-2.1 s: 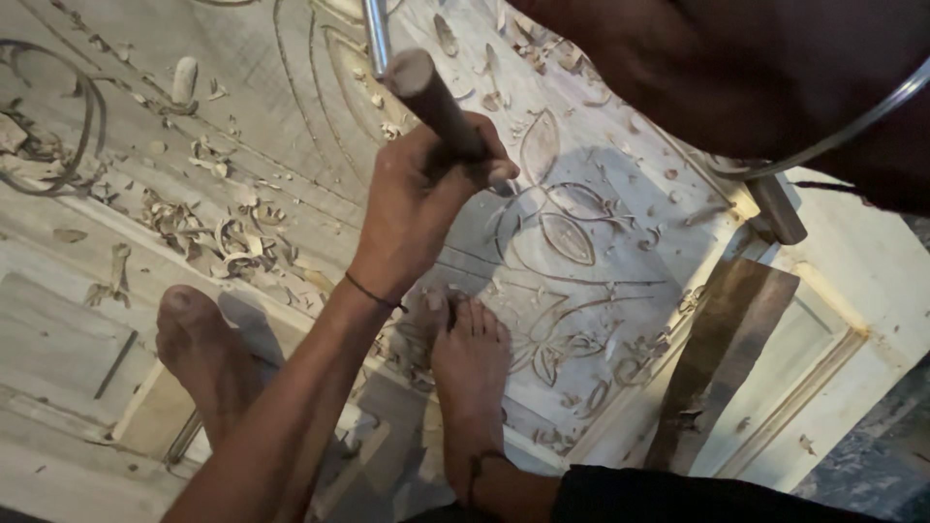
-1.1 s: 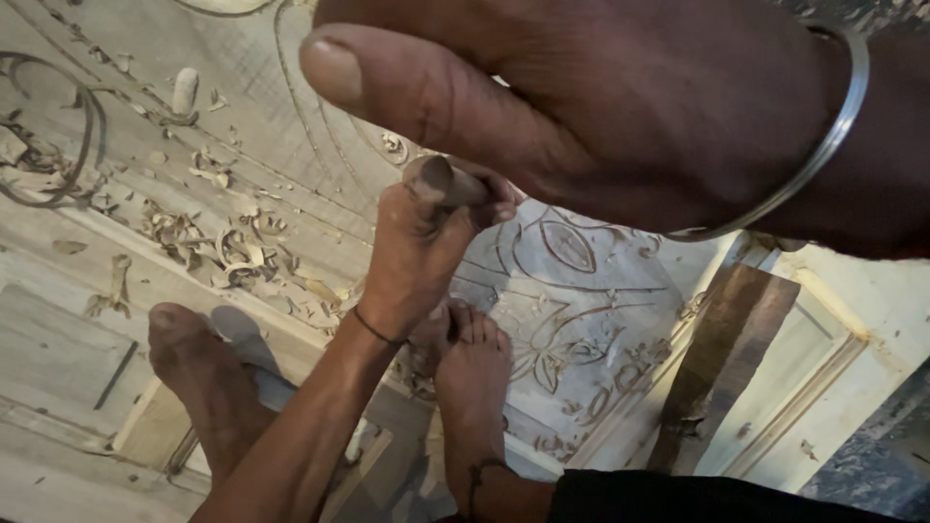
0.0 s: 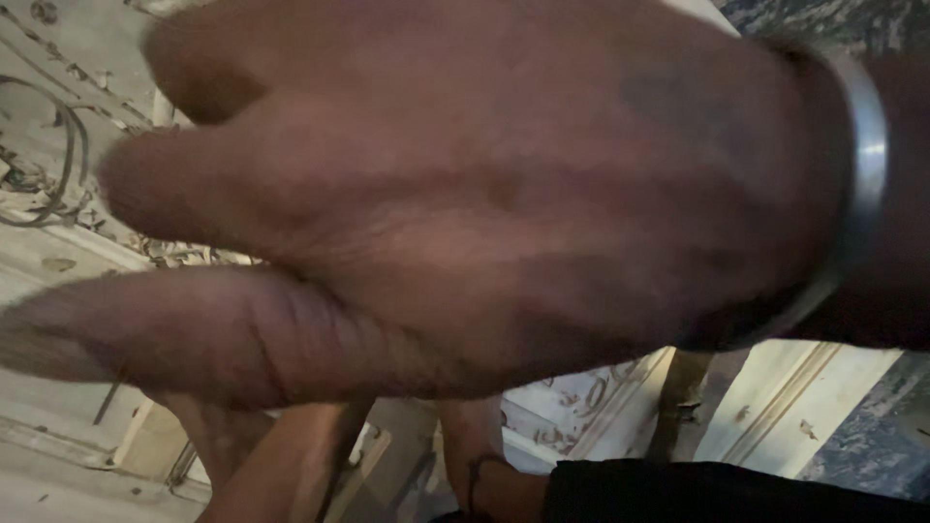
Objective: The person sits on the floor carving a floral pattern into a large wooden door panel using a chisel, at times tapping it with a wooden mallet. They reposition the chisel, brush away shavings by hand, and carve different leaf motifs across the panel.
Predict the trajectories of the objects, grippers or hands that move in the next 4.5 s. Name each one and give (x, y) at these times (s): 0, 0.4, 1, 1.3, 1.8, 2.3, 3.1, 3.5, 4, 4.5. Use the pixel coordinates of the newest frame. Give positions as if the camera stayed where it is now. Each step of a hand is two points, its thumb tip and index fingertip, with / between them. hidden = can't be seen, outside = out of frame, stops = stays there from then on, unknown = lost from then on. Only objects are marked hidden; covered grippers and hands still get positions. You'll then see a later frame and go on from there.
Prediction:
narrow chisel with dark wooden handle: hidden hidden hidden hidden hidden hidden outside (694, 65) (574, 60) (677, 40)
left hand: (461, 171)/(478, 158) (424, 219)/(434, 184) (483, 160)/(486, 153) (470, 146)/(467, 143) (457, 154)/(454, 131) (489, 157)/(484, 121) outside outside (150, 264)/(153, 274) (387, 148)/(382, 113)
right hand: (280, 305)/(330, 220) (294, 236)/(404, 209) (361, 32)/(345, 3) outside outside/(334, 10) outside/(388, 59) outside (400, 341)/(421, 294) (388, 285)/(407, 265) (647, 37)/(663, 61)

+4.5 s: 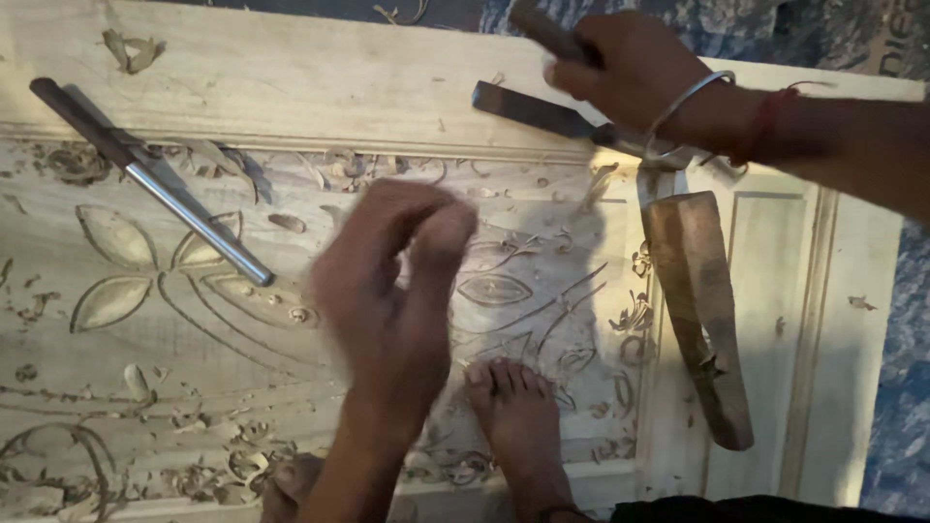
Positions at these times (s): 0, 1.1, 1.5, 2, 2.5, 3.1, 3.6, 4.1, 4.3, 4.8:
narrow chisel with dark wooden handle: (581, 58) (626, 125) (607, 141) (608, 145) (592, 133) (577, 142) (607, 146) (606, 184) (609, 196) (601, 221)
left hand: (412, 290)/(394, 265) (481, 331)/(486, 302) (584, 265)/(583, 250) (527, 201)/(560, 204) (517, 187)/(553, 185) (500, 196)/(536, 194) (612, 308)/(610, 300) (531, 358)/(535, 314) (515, 384)/(517, 337) (490, 406)/(492, 352)
right hand: (555, 74)/(580, 76) (493, 355)/(498, 335) (633, 108)/(617, 117) (624, 116)/(615, 128) (616, 93)/(607, 100) (561, 140)/(575, 142) (639, 110)/(612, 125) (646, 154)/(626, 162) (648, 165)/(627, 173) (635, 196)/(615, 188)

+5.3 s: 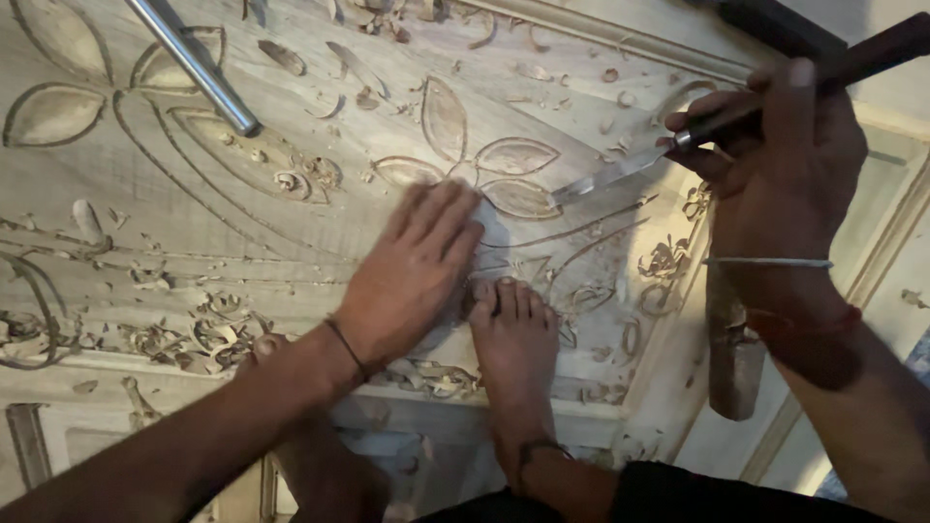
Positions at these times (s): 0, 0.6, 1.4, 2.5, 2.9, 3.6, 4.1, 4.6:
narrow chisel with dark wooden handle: (719, 126) (678, 189) (602, 287) (575, 324) (570, 326) (574, 341) (578, 353) (579, 365)
left hand: (460, 275)/(474, 223) (580, 213)/(611, 221) (554, 263)/(565, 270) (547, 276)/(553, 304) (543, 279)/(547, 311) (549, 295)/(554, 319) (553, 314)/(561, 335) (555, 323)/(560, 345)
right hand: (810, 59)/(760, 74) (793, 184)/(719, 180) (727, 404)/(618, 305) (590, 355)/(578, 304) (584, 355)/(573, 306) (586, 373)/(577, 328) (590, 388)/(581, 347) (591, 394)/(584, 354)

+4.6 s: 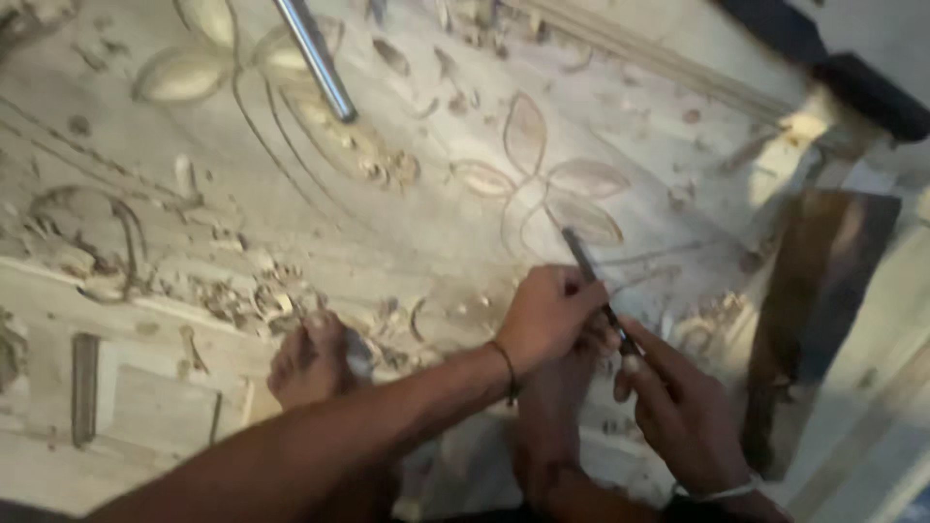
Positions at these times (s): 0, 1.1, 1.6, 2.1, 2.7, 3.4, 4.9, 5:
narrow chisel with dark wooden handle: (620, 334) (618, 355) (613, 365) (605, 372) (601, 372) (600, 383) stops
left hand: (602, 283)/(602, 309) (601, 310)/(601, 336) (596, 312)/(597, 337) (592, 322)/(595, 347) (589, 329)/(586, 352) (588, 328)/(587, 354) (587, 329)/(587, 361) (587, 329)/(586, 363)
right hand: (629, 367)/(625, 326) (627, 388)/(620, 349) (621, 389)/(615, 346) (612, 398)/(609, 355) (602, 404)/(601, 360) (603, 407)/(604, 361) (600, 420)/(595, 367) (599, 420)/(596, 367)

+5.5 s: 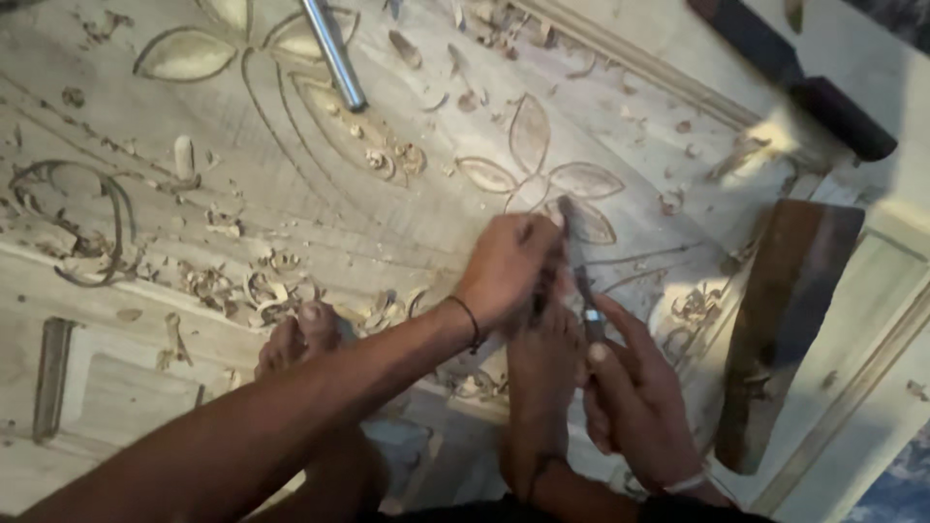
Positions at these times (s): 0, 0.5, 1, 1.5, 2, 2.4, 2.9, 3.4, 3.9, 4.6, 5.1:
narrow chisel with dark wooden handle: (593, 320) (706, 196) (443, 176) (432, 139) (422, 176) (416, 162) (397, 181) (416, 222) (441, 237) (400, 246) hidden
left hand: (557, 221)/(561, 250) (576, 199)/(560, 130) (464, 183)/(468, 167) (467, 152)/(471, 140) (454, 187)/(458, 186) (445, 179)/(445, 175) (419, 191)/(421, 186) (425, 229)/(428, 221) (437, 238)/(447, 229) (415, 255)/(426, 246) (423, 273)/(423, 256)
right hand: (608, 348)/(610, 297) (753, 246)/(731, 188) (379, 159)/(413, 139) (360, 141)/(368, 101) unknown

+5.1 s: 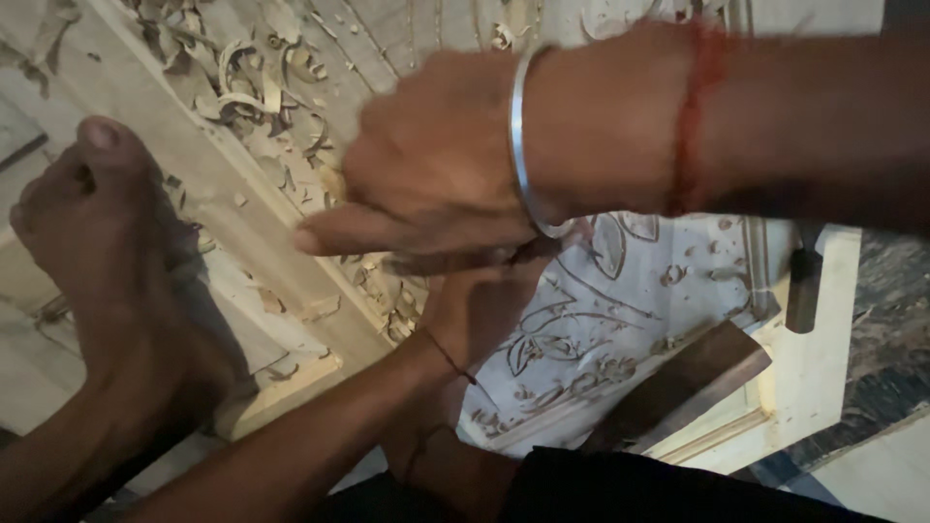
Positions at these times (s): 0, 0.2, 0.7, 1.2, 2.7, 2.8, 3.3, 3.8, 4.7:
left hand: (566, 237)/(569, 214) (560, 264)/(575, 240) (540, 265)/(564, 237) (544, 277)/(545, 253) unknown
right hand: (308, 228)/(461, 203) (273, 241)/(450, 216) (285, 251)/(450, 228) (276, 268)/(435, 244) (265, 324)/(412, 295) (254, 335)/(392, 305) (210, 344)/(335, 302) (282, 358)/(410, 314) (286, 388)/(390, 331)

